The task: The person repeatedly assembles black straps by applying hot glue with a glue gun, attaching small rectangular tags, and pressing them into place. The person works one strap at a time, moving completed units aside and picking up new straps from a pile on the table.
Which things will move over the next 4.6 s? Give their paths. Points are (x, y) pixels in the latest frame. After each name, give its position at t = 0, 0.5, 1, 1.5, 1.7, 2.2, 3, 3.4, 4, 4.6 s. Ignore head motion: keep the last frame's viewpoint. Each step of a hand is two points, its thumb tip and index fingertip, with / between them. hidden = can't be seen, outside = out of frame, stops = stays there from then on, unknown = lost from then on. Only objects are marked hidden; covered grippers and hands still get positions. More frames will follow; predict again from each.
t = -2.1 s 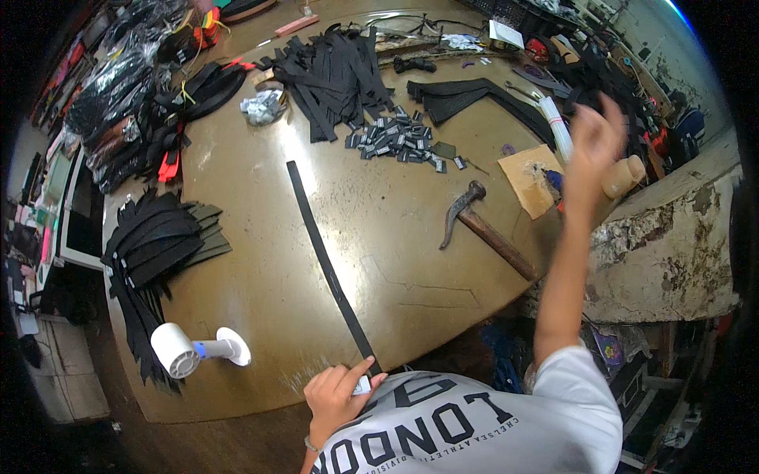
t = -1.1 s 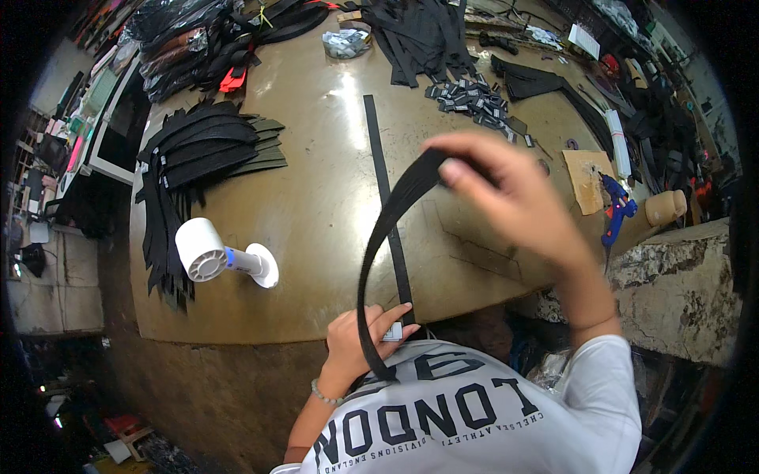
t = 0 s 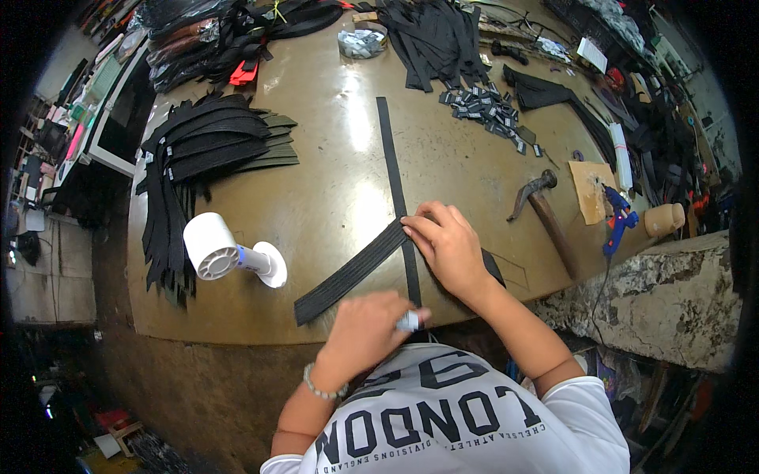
blue hot glue gun: (619, 214) (619, 214) (616, 190) (450, 194) (452, 193) (461, 234) (620, 208) stops
bunch of white labels: (409, 321) (389, 256) (384, 258) (389, 259) (391, 258) (387, 258) (381, 265) (381, 278) (375, 298) (372, 259)
small black-and-white tag: hidden hidden hidden hidden hidden hidden hidden (529, 144) (412, 284) (397, 250)
left hand: (412, 317)/(419, 297) (386, 257)/(398, 228) (390, 248)/(389, 225) (396, 248)/(391, 230) (397, 248)/(393, 232) (395, 247)/(391, 228) (390, 252)/(389, 233) (390, 264)/(390, 247) (404, 289)/(400, 289) (396, 259)/(381, 252)
right hand: (411, 232)/(410, 222) (505, 255)/(521, 246) (606, 191)/(623, 187) (442, 212)/(456, 178) (445, 213)/(461, 182) (454, 252)/(470, 217) (620, 184)/(626, 175) (532, 142)/(538, 143) (419, 289)/(421, 268) (440, 255)/(441, 249)

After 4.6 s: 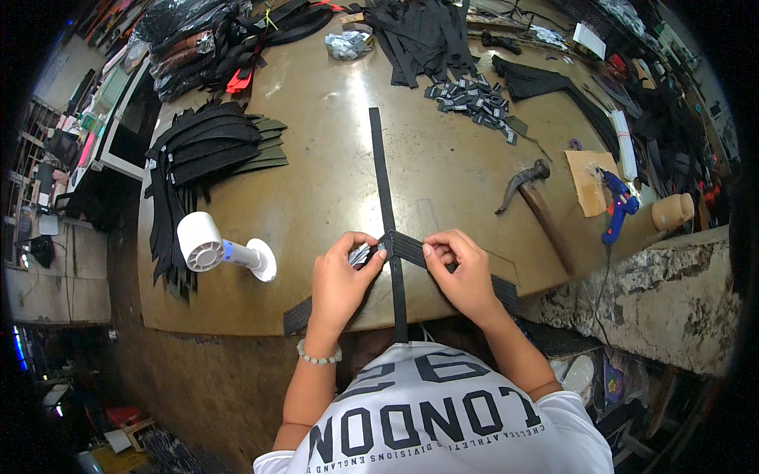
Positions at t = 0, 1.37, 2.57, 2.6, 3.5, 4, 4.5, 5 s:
narrow black strap: (389, 224) (386, 201) (390, 203) (390, 203) (395, 199) (408, 200) (386, 183) (385, 256)
wide black V-shaped strap: (393, 243) (393, 243) (393, 243) (393, 243) (375, 230) (397, 258) (387, 241) (388, 239)
wooden-handled claw hammer: (538, 210) (538, 210) (467, 242) (435, 256) (547, 199) stops
bunch of white labels: (359, 255) (374, 263) (366, 284) (367, 283) (361, 268) (358, 258) (365, 246) (364, 249)
left hand: (382, 254)/(369, 248) (390, 254)/(384, 245) (374, 272)/(368, 257) (375, 273)/(369, 257) (372, 265)/(382, 263) (379, 257)/(367, 232) (376, 244)/(362, 241) (372, 242)/(367, 235)
right hand: (426, 250)/(427, 244) (402, 233)/(397, 226) (465, 243)/(477, 246) (435, 263)/(452, 260) (450, 242)/(430, 239) (406, 265)/(408, 269) (383, 220)/(365, 194) (394, 252)/(383, 234)

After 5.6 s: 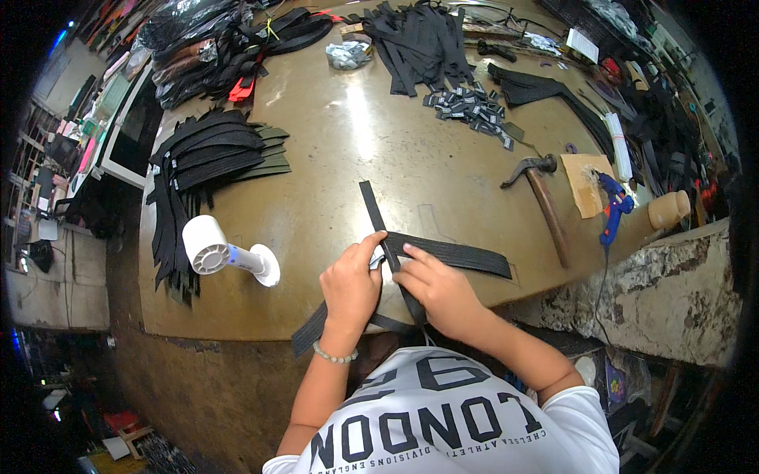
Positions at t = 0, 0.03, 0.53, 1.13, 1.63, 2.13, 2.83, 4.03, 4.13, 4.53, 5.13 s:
blue hot glue gun: (617, 201) (617, 201) (617, 201) (436, 212) (444, 249) (608, 196) stops
bunch of white labels: (377, 256) (377, 256) (353, 272) (383, 274) (382, 273) (357, 273) (373, 284) (372, 295) (372, 295) (370, 289) (367, 246)
small white printed label: hidden hidden hidden hidden hidden hidden (403, 266) (410, 285) (410, 286) (403, 276) (400, 247)
left hand: (371, 259)/(382, 233) (371, 259)/(383, 233) (363, 255)/(357, 245) (381, 273)/(385, 252) (379, 269)/(383, 250) (329, 247)/(368, 246) (361, 261)/(386, 250) (408, 289)/(406, 283) (405, 287)/(404, 283) (394, 277)/(389, 277) (388, 239)/(367, 247)
right hand: (417, 291)/(399, 279) (420, 297)/(401, 284) (611, 203)/(634, 208) (429, 225)/(443, 192) (439, 265)/(452, 229) (609, 203)/(616, 217) (427, 269)/(418, 250) (420, 289)/(414, 277) (420, 288)/(412, 279) (411, 274)/(411, 275) (403, 248)/(415, 253)

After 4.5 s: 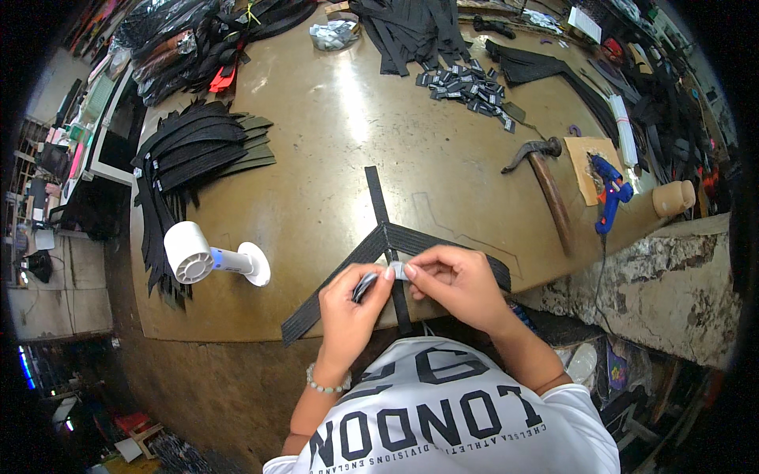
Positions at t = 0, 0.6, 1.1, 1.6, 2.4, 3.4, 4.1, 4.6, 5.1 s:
wooden-handled claw hammer: (548, 187) (548, 187) (548, 187) (548, 187) (548, 187) (553, 174) (553, 159) (437, 237) (545, 183)
bunch of white labels: (364, 286) (360, 239) (357, 274) (362, 247) (387, 249) (327, 260) (358, 265) (344, 259) (375, 237)
small white printed label: (398, 271) (395, 238) (392, 237) (392, 233) (397, 239) stops
left hand: (389, 272)/(384, 271) (382, 230)/(360, 240) (376, 267)/(365, 259) (378, 245)/(368, 240) (389, 254)/(387, 221) (339, 242)/(341, 241) (366, 261)/(361, 250) (350, 256)/(341, 247) (403, 241)/(370, 235)
right hand: (408, 270)/(407, 269) (398, 240)/(412, 244) (396, 240)/(410, 244) (397, 245)/(411, 239) (395, 136)/(389, 127) (560, 172)/(569, 169) (549, 173)/(562, 163) (425, 255)/(436, 235) (539, 187)/(550, 170)

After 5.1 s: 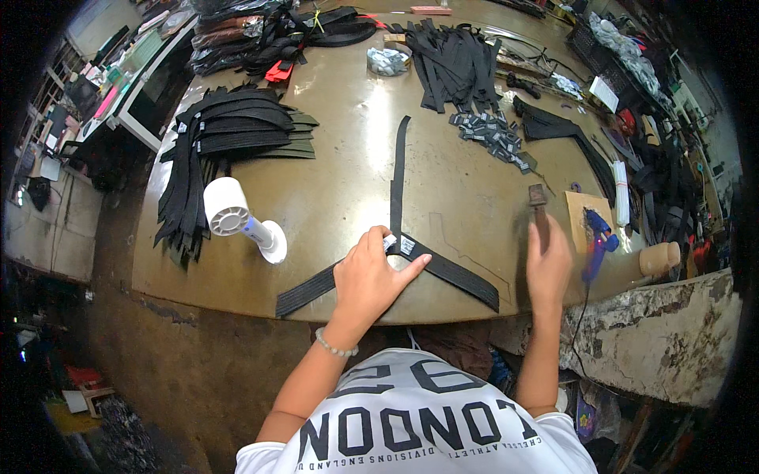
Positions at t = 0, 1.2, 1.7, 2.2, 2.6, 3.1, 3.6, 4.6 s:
narrow black strap: (397, 187) (173, 79) hidden hidden hidden hidden hidden hidden
wide black V-shaped strap: (396, 243) (199, 51) (203, 114) stops
blue hot glue gun: (601, 238) (601, 238) (601, 238) (601, 238) (601, 238) (601, 238) (601, 238) (447, 226)
wooden-handled claw hammer: (542, 224) (539, 234) (538, 241) (537, 240) (543, 235) stops
bunch of white labels: (389, 243) (131, 98) outside (421, 89) (394, 196) (385, 308) (383, 332) (384, 339)
narrow black strap: hidden hidden hidden (426, 74) (436, 148) (400, 204) stops
left hand: (413, 252)/(385, 241) (145, 86)/(143, 91) outside (428, 96)/(409, 93) (425, 198)/(414, 211) (403, 305)/(390, 296) (399, 333)/(400, 311) (397, 336)/(403, 319)
right hand: (536, 227)/(548, 214) (536, 247)/(551, 233) (531, 250)/(547, 235) (530, 250)/(545, 235) (452, 234)/(446, 220) (393, 148)/(402, 145) (522, 206)/(533, 202) (444, 243)/(453, 209)

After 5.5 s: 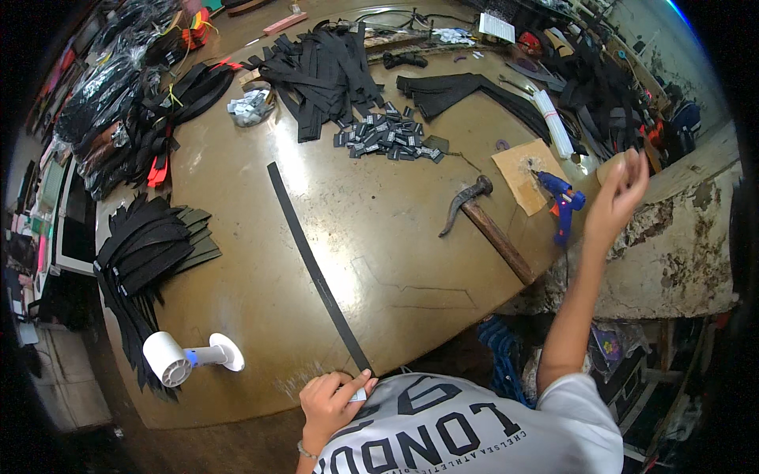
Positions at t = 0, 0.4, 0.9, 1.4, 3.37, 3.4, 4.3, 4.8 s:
blue hot glue gun: (563, 199) (563, 199) (563, 199) (563, 199) (531, 175) (508, 178) (374, 291) (561, 174)
bunch of white labels: (358, 395) (361, 394) (366, 387) (365, 387) (323, 319) (323, 317) (324, 314) (326, 320)
wide black V-shaped strap: (479, 78) (479, 78) (490, 76) (310, 221) (327, 296) stops
left hand: (373, 383)/(368, 374) (371, 385)/(370, 372) (379, 379)/(371, 370) (378, 378)/(371, 370) (327, 313)/(317, 291) stops
right hand: (611, 163)/(627, 153) (481, 87)/(483, 78) (490, 83)/(495, 74) (342, 213)/(320, 187) (520, 187)/(531, 173) (504, 188)/(515, 171) (374, 307)/(386, 268) (562, 186)/(573, 192)

